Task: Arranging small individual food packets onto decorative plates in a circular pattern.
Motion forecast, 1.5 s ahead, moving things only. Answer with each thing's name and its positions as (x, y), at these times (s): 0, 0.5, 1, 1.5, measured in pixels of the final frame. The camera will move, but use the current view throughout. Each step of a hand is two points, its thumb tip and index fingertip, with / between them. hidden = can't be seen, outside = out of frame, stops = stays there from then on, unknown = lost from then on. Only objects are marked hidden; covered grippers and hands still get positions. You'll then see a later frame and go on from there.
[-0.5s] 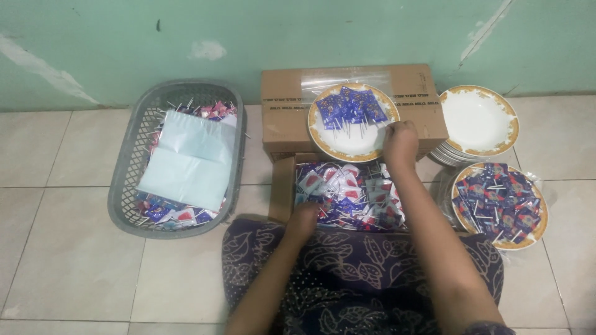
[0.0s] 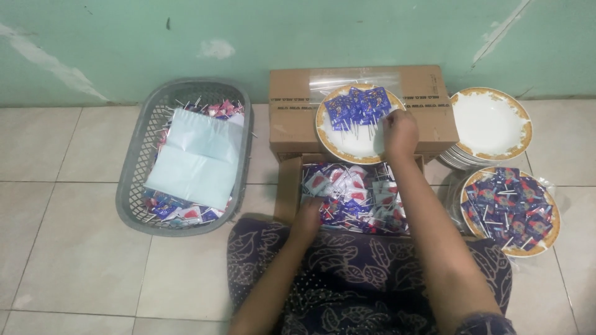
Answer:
left hand: (317, 210)/(325, 201) (326, 209)/(330, 205) (307, 200)/(305, 194) (309, 202)/(305, 195)
right hand: (387, 121)/(390, 120) (411, 194)/(410, 191) (389, 224)/(389, 214) (384, 219)/(382, 212)

